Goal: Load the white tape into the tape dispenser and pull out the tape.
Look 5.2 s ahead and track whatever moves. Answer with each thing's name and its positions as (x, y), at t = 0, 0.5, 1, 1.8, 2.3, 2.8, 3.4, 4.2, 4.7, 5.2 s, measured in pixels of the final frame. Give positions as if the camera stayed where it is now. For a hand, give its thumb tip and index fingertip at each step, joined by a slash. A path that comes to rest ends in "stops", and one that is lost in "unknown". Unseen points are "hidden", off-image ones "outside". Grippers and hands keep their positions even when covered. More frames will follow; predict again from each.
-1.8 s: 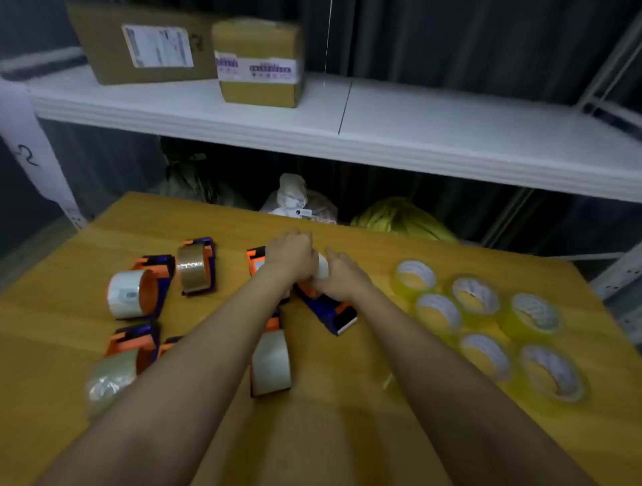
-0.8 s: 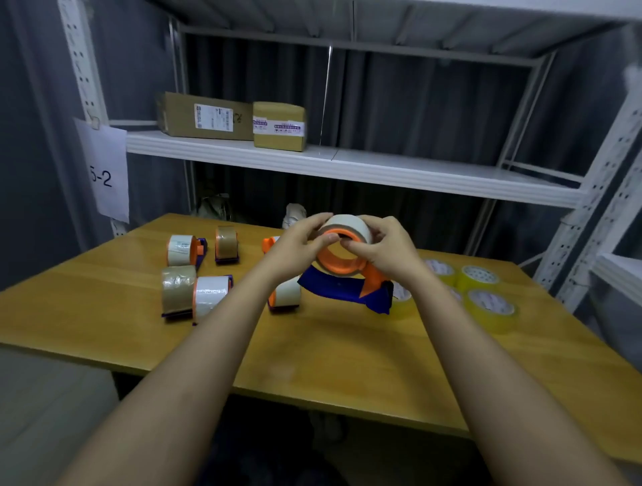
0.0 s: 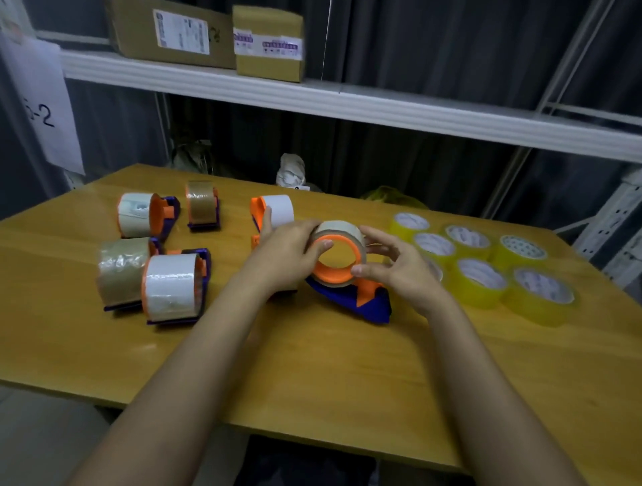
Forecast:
blue and orange tape dispenser: (350, 289) (348, 286) (358, 281) (346, 274) (353, 270) (353, 271) (355, 267) (397, 226) (378, 214) (371, 208)
white tape roll: (338, 253) (343, 255) (360, 246) (344, 239) (354, 235) (355, 238) (355, 233) (362, 245) (361, 259) (363, 249)
left hand: (330, 233)/(323, 219) (322, 249)/(333, 222) (351, 232)/(351, 201) (331, 223)/(325, 199) (338, 231)/(332, 206) (342, 236)/(336, 208) (339, 229)/(327, 219) (367, 242)/(346, 203) (345, 222)/(361, 233) (336, 226)/(359, 235)
right hand: (350, 268)/(359, 224) (345, 266)/(358, 227) (364, 263)/(381, 224) (352, 256)/(371, 214) (368, 254)/(384, 220) (367, 255)/(383, 226) (378, 238)/(392, 212) (387, 241)/(389, 221) (393, 240)/(384, 217) (346, 255)/(374, 217)

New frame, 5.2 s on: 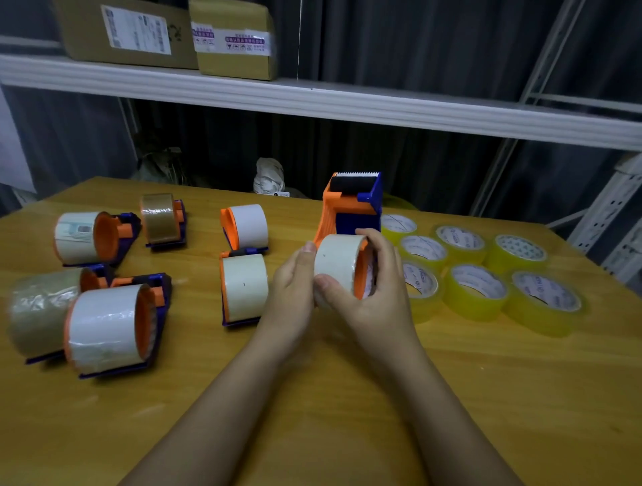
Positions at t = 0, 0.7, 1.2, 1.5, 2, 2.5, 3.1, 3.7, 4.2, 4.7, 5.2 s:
blue and orange tape dispenser: (350, 218) (343, 218) (343, 219) (343, 219) (349, 217) (342, 237) (335, 291) (348, 297) (342, 318) (340, 334) (340, 344)
white tape roll: (343, 268) (330, 269) (327, 270) (325, 269) (331, 266) (316, 268) (322, 246) (354, 240) (345, 258) (339, 272) (340, 280)
left hand: (310, 242)/(338, 251) (297, 236)/(322, 238) (295, 236)/(322, 238) (291, 236)/(327, 240) (295, 232)/(342, 238) (299, 216)/(295, 261) (279, 185)/(288, 186) (342, 262)/(351, 255) (339, 279)/(351, 268) (340, 298)/(343, 285) (340, 308)/(341, 299)
right hand: (321, 279)/(355, 229) (303, 299)/(340, 220) (300, 293)/(339, 225) (301, 292)/(340, 227) (304, 288)/(347, 222) (375, 259)/(354, 202) (349, 264)/(340, 254) (373, 268)/(362, 249) (365, 281)/(351, 258) (363, 296)/(344, 269) (360, 307)/(344, 277)

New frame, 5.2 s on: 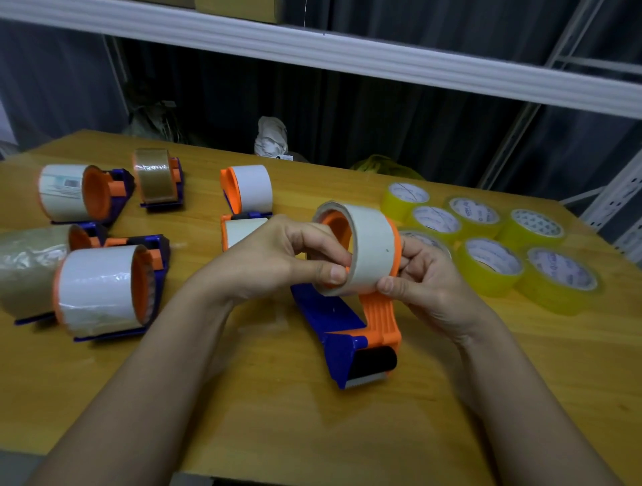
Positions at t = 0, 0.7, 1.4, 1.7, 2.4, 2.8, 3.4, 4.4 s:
blue and orange tape dispenser: (353, 316) (364, 295) (355, 271) (354, 273) (352, 271) (352, 267) (346, 270) (364, 207)
white tape roll: (355, 248) (355, 234) (343, 218) (342, 220) (344, 219) (347, 219) (342, 223) (360, 232)
left hand: (355, 278)/(357, 269) (360, 218)/(322, 163) (322, 196)/(314, 170) (320, 202)/(321, 181) (325, 206)/(323, 181) (329, 209)/(327, 182) (322, 209)/(315, 189) (331, 201)/(357, 219)
right hand: (379, 278)/(357, 246) (396, 244)/(366, 218) (371, 246)/(378, 210) (363, 248)/(376, 217) (365, 247)/(381, 209) (367, 243)/(385, 204) (363, 237)/(381, 199) (346, 247)/(377, 194)

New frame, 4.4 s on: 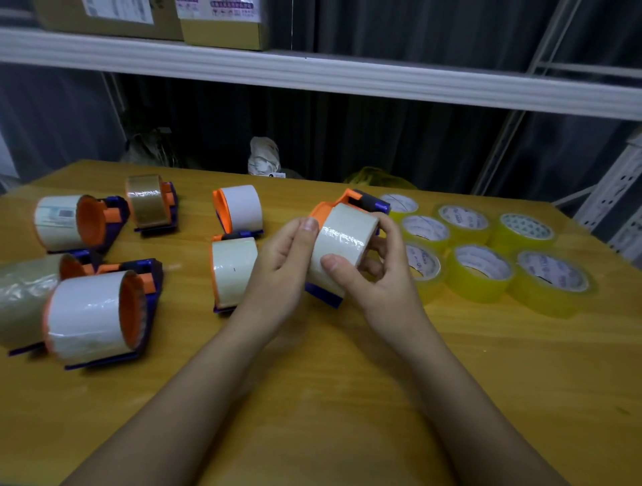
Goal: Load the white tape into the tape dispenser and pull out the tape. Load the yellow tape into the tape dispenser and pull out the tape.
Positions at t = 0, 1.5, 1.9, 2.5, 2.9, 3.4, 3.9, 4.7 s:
blue and orange tape dispenser: (343, 222) (275, 194) (271, 194) (314, 203) (332, 222) (331, 241) (329, 231) (330, 240)
white tape roll: (341, 248) (339, 232) (316, 212) (312, 212) (308, 212) (300, 212) stops
yellow tape roll: (425, 272) (425, 272) (425, 272) (403, 270) (405, 275) (381, 221) (363, 241) (350, 250)
left hand: (312, 218)/(338, 235) (233, 169)/(255, 171) (241, 167)/(262, 178) (280, 169)/(307, 179) (301, 186)/(325, 201) (316, 216)/(337, 218) (320, 227)/(337, 235) (322, 232)/(337, 243)
right hand: (326, 263)/(356, 209) (318, 244)/(363, 186) (303, 234)/(320, 200) (375, 282)/(389, 224) (372, 288)/(384, 228) (363, 226)/(378, 196) (374, 215)/(361, 213) (354, 235)/(369, 204)

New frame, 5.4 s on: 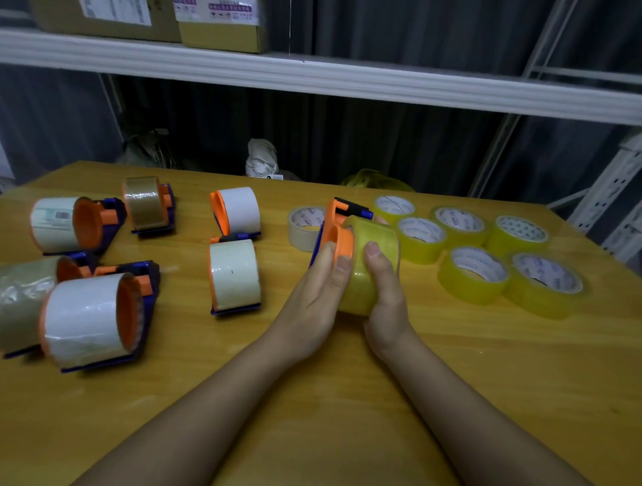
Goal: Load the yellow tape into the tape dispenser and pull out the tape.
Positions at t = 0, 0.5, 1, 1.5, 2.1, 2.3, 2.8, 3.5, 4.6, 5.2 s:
blue and orange tape dispenser: (336, 238) (337, 244) (346, 260) (342, 269) (344, 293) (347, 297) (347, 318) (340, 291) (347, 251) (351, 248)
yellow tape roll: (368, 267) (363, 273) (361, 290) (348, 297) (349, 259) (350, 261) (348, 287) (334, 270) (325, 251) (329, 251)
left hand: (346, 261)/(364, 248) (352, 261)/(363, 246) (290, 230)/(325, 254) (278, 233)/(318, 273) (268, 225)/(326, 245) (278, 225)/(318, 243) (358, 265)/(348, 283) (326, 260)/(338, 263) (318, 250)/(345, 227) (322, 257)/(341, 224)
right hand: (367, 223)/(361, 218) (424, 219)/(384, 212) (425, 242)/(363, 247) (412, 239)/(361, 265) (416, 229)/(364, 232) (417, 225)/(373, 239) (385, 233)/(361, 224) (312, 298)/(345, 223) (311, 301)/(353, 209) (311, 306)/(351, 208)

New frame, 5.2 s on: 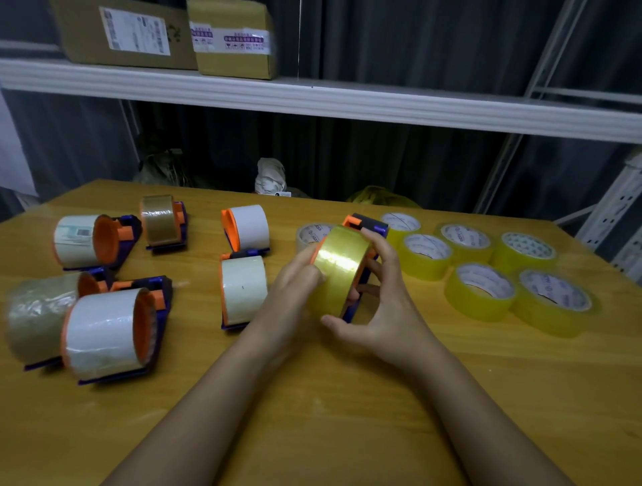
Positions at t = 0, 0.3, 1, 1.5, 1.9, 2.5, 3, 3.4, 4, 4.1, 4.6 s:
blue and orange tape dispenser: (358, 266) (358, 267) (317, 262) (325, 274) (329, 273) (330, 273) (332, 273) (329, 269) (322, 270) stops
yellow tape roll: (338, 272) (338, 272) (351, 270) (356, 287) (361, 292) (359, 289) (362, 292) (360, 286) (353, 284) stops
left hand: (330, 275)/(349, 242) (340, 253)/(350, 248) (371, 295)/(363, 247) (366, 304)/(371, 265) (375, 311)/(377, 272) (363, 305)/(369, 271) (368, 309)/(375, 274) (364, 302)/(366, 266) (368, 297)/(361, 258) stops
right hand: (320, 322)/(358, 227) (318, 323)/(358, 228) (362, 266)/(359, 250) (363, 278)/(361, 255) (375, 272)/(371, 258) (365, 278)/(368, 261) (367, 278)/(376, 268) (367, 271)/(364, 260) (366, 264)/(361, 263) (366, 265)/(361, 264) (370, 258)/(368, 260)

